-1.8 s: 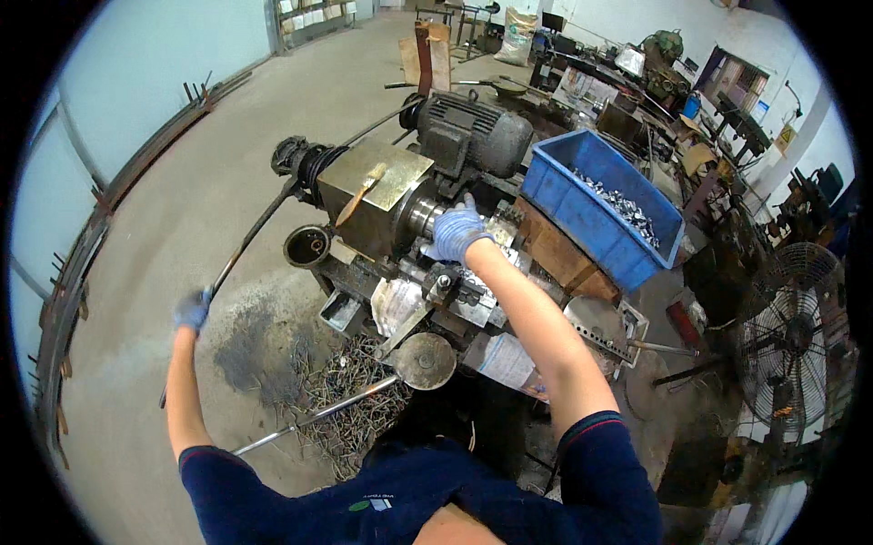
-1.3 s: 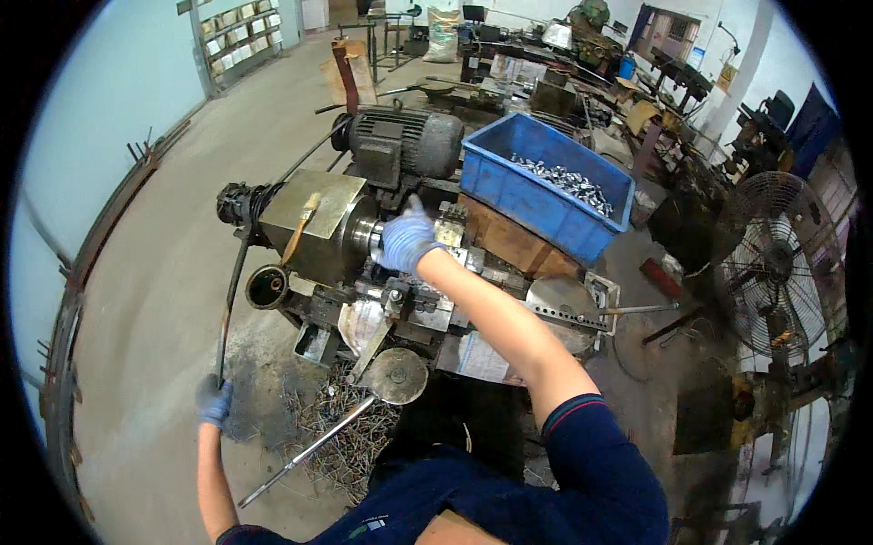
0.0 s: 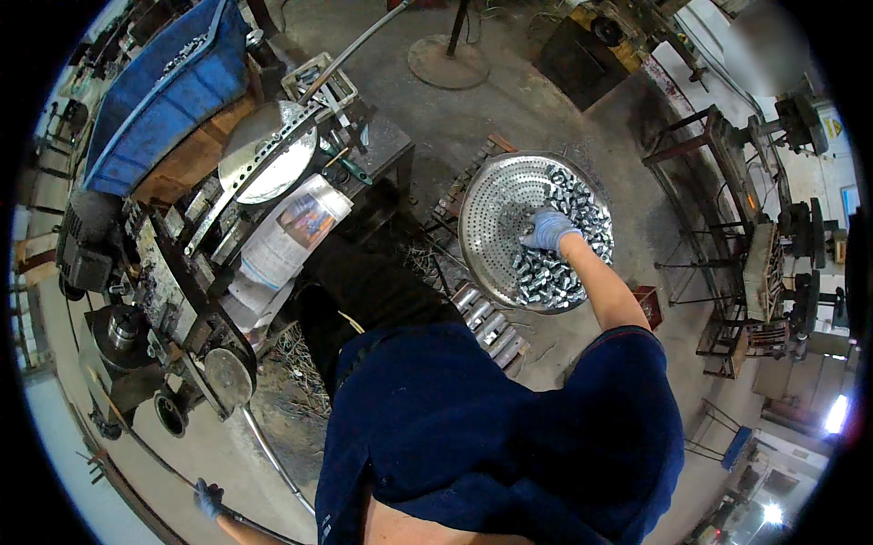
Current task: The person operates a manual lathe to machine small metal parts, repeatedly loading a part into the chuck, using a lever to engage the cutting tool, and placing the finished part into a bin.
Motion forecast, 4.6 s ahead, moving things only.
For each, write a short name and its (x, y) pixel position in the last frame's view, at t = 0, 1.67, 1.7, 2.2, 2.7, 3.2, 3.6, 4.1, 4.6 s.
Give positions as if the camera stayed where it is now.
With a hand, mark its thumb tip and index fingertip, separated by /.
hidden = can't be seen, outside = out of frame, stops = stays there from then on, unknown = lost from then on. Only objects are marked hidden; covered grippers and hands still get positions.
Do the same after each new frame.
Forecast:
long curved steel clamping lever: (161, 463) (184, 489) (186, 489) (188, 501) (178, 500) stops
steel feed lever with disc and perforated link: (359, 42) (359, 42) (359, 42) (359, 42) (359, 42) (359, 42) (359, 42) (357, 58) (432, 123)
lathe carriage with tool posts: (166, 289) (166, 289) (166, 289) (166, 289) (166, 289) (166, 289) (166, 289) (178, 275) (168, 287)
left hand: (195, 475)/(200, 484) (256, 499)/(255, 501) (256, 499)/(255, 501) (246, 500)/(249, 503) (223, 522)/(219, 522) (214, 437)/(216, 437) (218, 397)/(217, 398) (277, 453)/(271, 441) (293, 438)/(287, 431)
right hand: (523, 242)/(534, 223) (151, 321)/(141, 297) (151, 322)/(141, 297) (134, 318)/(134, 292) (121, 306)/(131, 290) (138, 249)/(139, 237) (345, 91)/(356, 79) (370, 71)/(368, 46) (432, 127)/(450, 117)

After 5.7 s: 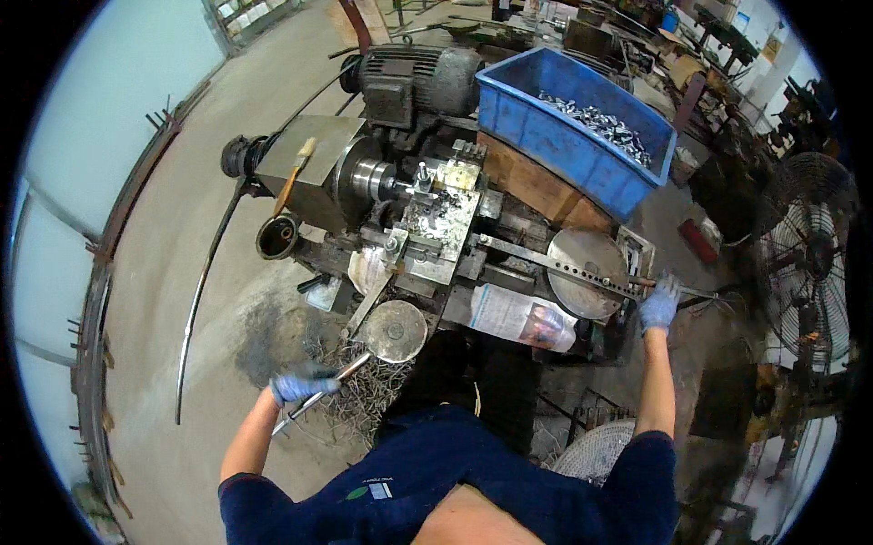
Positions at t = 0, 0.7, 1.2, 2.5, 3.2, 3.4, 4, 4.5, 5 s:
long curved steel clamping lever: (205, 270) (205, 270) (205, 270) (238, 244) (242, 235) (242, 236) (244, 253) (227, 282) (230, 285)
small hexagonal metal part: (401, 187) (401, 187) (401, 187) (613, 99) hidden hidden hidden hidden hidden
left hand: (340, 389)/(340, 382) (329, 290)/(321, 286) (284, 277)/(282, 271) (238, 302)/(239, 304) (224, 301)/(226, 304) (225, 301)/(228, 302) (241, 306)/(241, 307) (239, 314)/(238, 314) (239, 359)/(233, 361)
right hand: (640, 294)/(664, 277) (609, 376)/(618, 376) (488, 231)/(506, 212) (593, 124)/(616, 110) (597, 471)/(604, 477) (592, 468)/(603, 474) (619, 465)/(621, 474) (605, 315)/(604, 307) (384, 213)/(405, 192)

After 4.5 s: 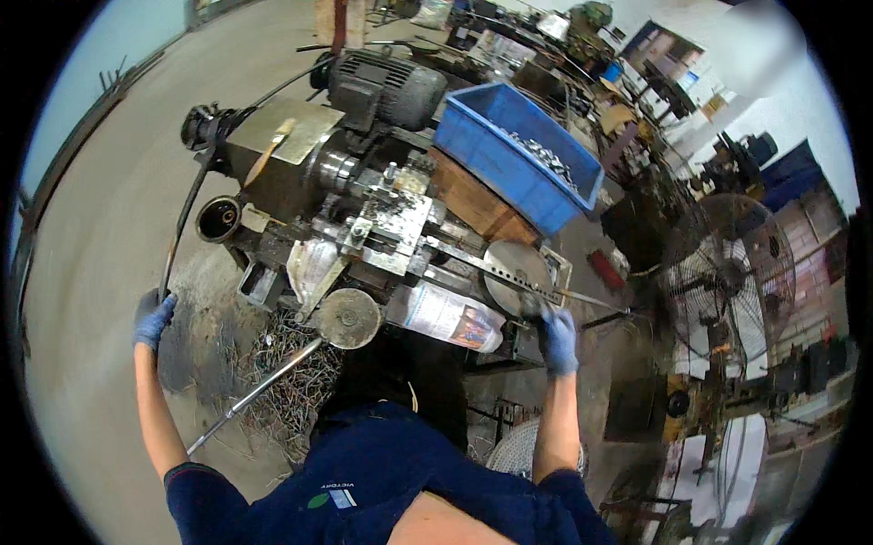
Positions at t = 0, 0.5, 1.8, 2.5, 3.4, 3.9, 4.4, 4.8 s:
long curved steel clamping lever: (170, 256) (170, 260) (152, 235) stops
chrome cross-slide lever with disc: (256, 392) (256, 392) (256, 392) (256, 392) (269, 373) (272, 376) (270, 384) (270, 384)
steel feed lever with disc and perforated link: (597, 302) (597, 302) (597, 302) (595, 304) (566, 382) (587, 328) (589, 292) (589, 292)
left hand: (171, 298)/(169, 298) (167, 349)/(160, 352) (194, 280)/(193, 282) (230, 320)/(228, 310) (273, 382)/(275, 368) (272, 387)/(276, 375) (237, 292)/(229, 283) (250, 287)/(241, 289)
right hand: (537, 311)/(535, 306) (343, 205)/(363, 189) (441, 197)/(452, 193) (576, 308)/(592, 291) (555, 379)/(565, 387) (582, 321)/(595, 318) (538, 348)/(559, 341) (522, 374)/(531, 373)

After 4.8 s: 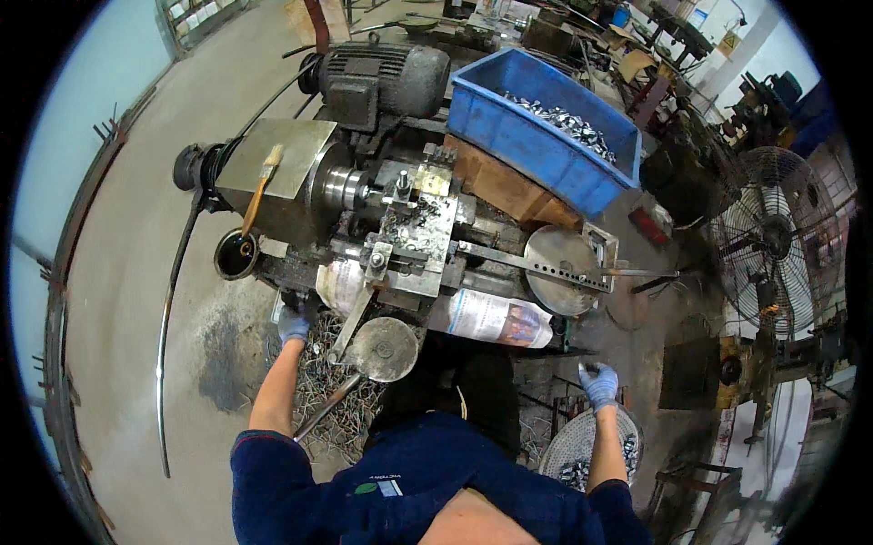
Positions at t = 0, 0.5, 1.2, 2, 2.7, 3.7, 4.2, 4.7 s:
long curved steel clamping lever: (170, 283) (170, 283) (204, 288) (196, 271) (190, 256) (201, 320) stops
small hexagonal metal part: hidden hidden hidden hidden hidden (542, 367) (452, 320) (382, 278)
left hand: (297, 303)/(289, 305) (271, 287)/(264, 285) (212, 350)/(206, 353) (198, 320)/(196, 321) (195, 309)/(193, 315) (375, 295)/(381, 291) (444, 316)/(450, 332) (343, 302)/(342, 290)
right hand: (582, 366)/(591, 364) (486, 231)/(503, 210) (363, 217)/(378, 193) (636, 385)/(643, 385) (579, 458)/(588, 460) (558, 372)/(550, 367) (442, 377)/(445, 350) (379, 319)/(397, 297)

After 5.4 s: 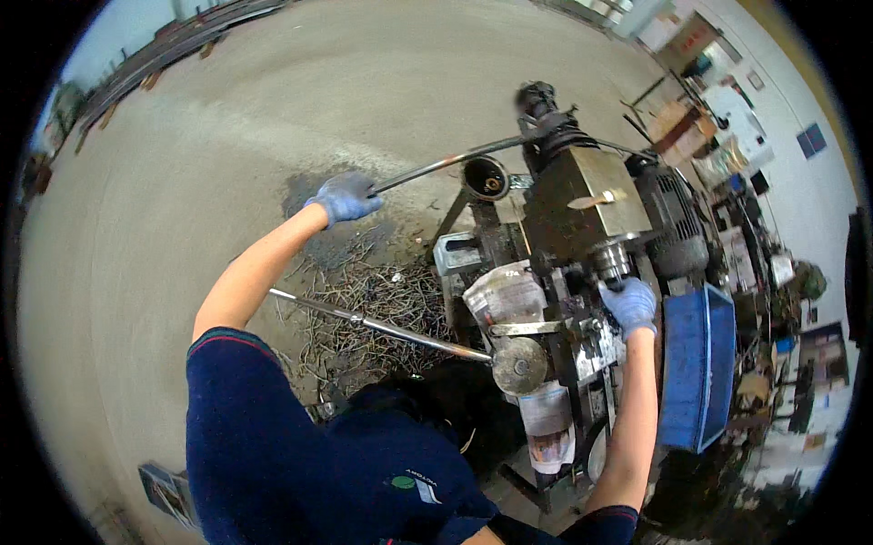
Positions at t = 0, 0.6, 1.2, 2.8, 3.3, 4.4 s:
long curved steel clamping lever: (443, 163) (443, 164) (416, 125) (536, 206) stops
chrome cross-slide lever with disc: (375, 324) (375, 324) (375, 324) (454, 357) (455, 355) (520, 389)
steel feed lever with disc and perforated link: (635, 507) (635, 507) (635, 507) (618, 511) (560, 542) (633, 507)
lathe carriage with tool posts: (593, 347) (593, 347) (593, 347) (623, 345) (627, 346) (611, 333)
left hand: (380, 203)/(367, 194) (384, 199)/(370, 189) (357, 131)/(358, 128) (410, 342)/(416, 324) (406, 323)/(408, 313) (431, 256)/(427, 254)
right hand: (603, 287)/(622, 291) (598, 282)/(613, 283) (612, 255)/(618, 265) (602, 505)/(613, 509) (551, 520)/(546, 531) (582, 488)/(600, 499)

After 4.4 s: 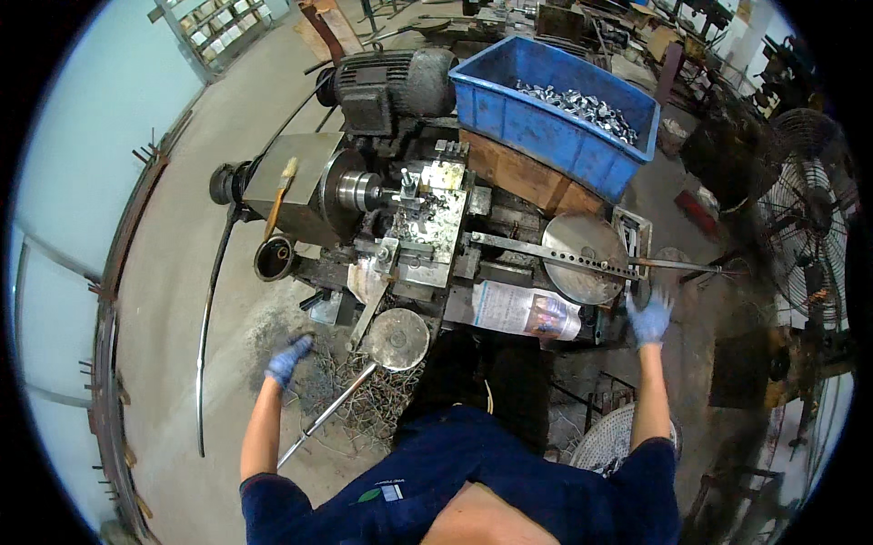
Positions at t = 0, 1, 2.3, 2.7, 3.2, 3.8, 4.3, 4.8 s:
long curved steel clamping lever: (207, 302) (207, 302) (207, 302) (207, 302) (207, 302) (207, 302) (225, 292) (223, 270)
small hexagonal metal part: (386, 195) (386, 195) (433, 279) (459, 296) (471, 291) (538, 195) (585, 172) (624, 153)
left hand: (311, 341)/(315, 338) (295, 305)/(294, 305) (411, 306)/(410, 315) (419, 316)/(446, 315) (434, 304)/(463, 300) (363, 310)/(383, 322) (215, 321)/(216, 316) (223, 312)/(223, 321)
right hand: (630, 299)/(657, 283) (487, 225)/(508, 203) (405, 345)/(413, 323) (427, 368)/(437, 348) (451, 356)/(447, 335) (521, 245)/(521, 227) (594, 316)/(608, 298) (643, 444)/(646, 450)

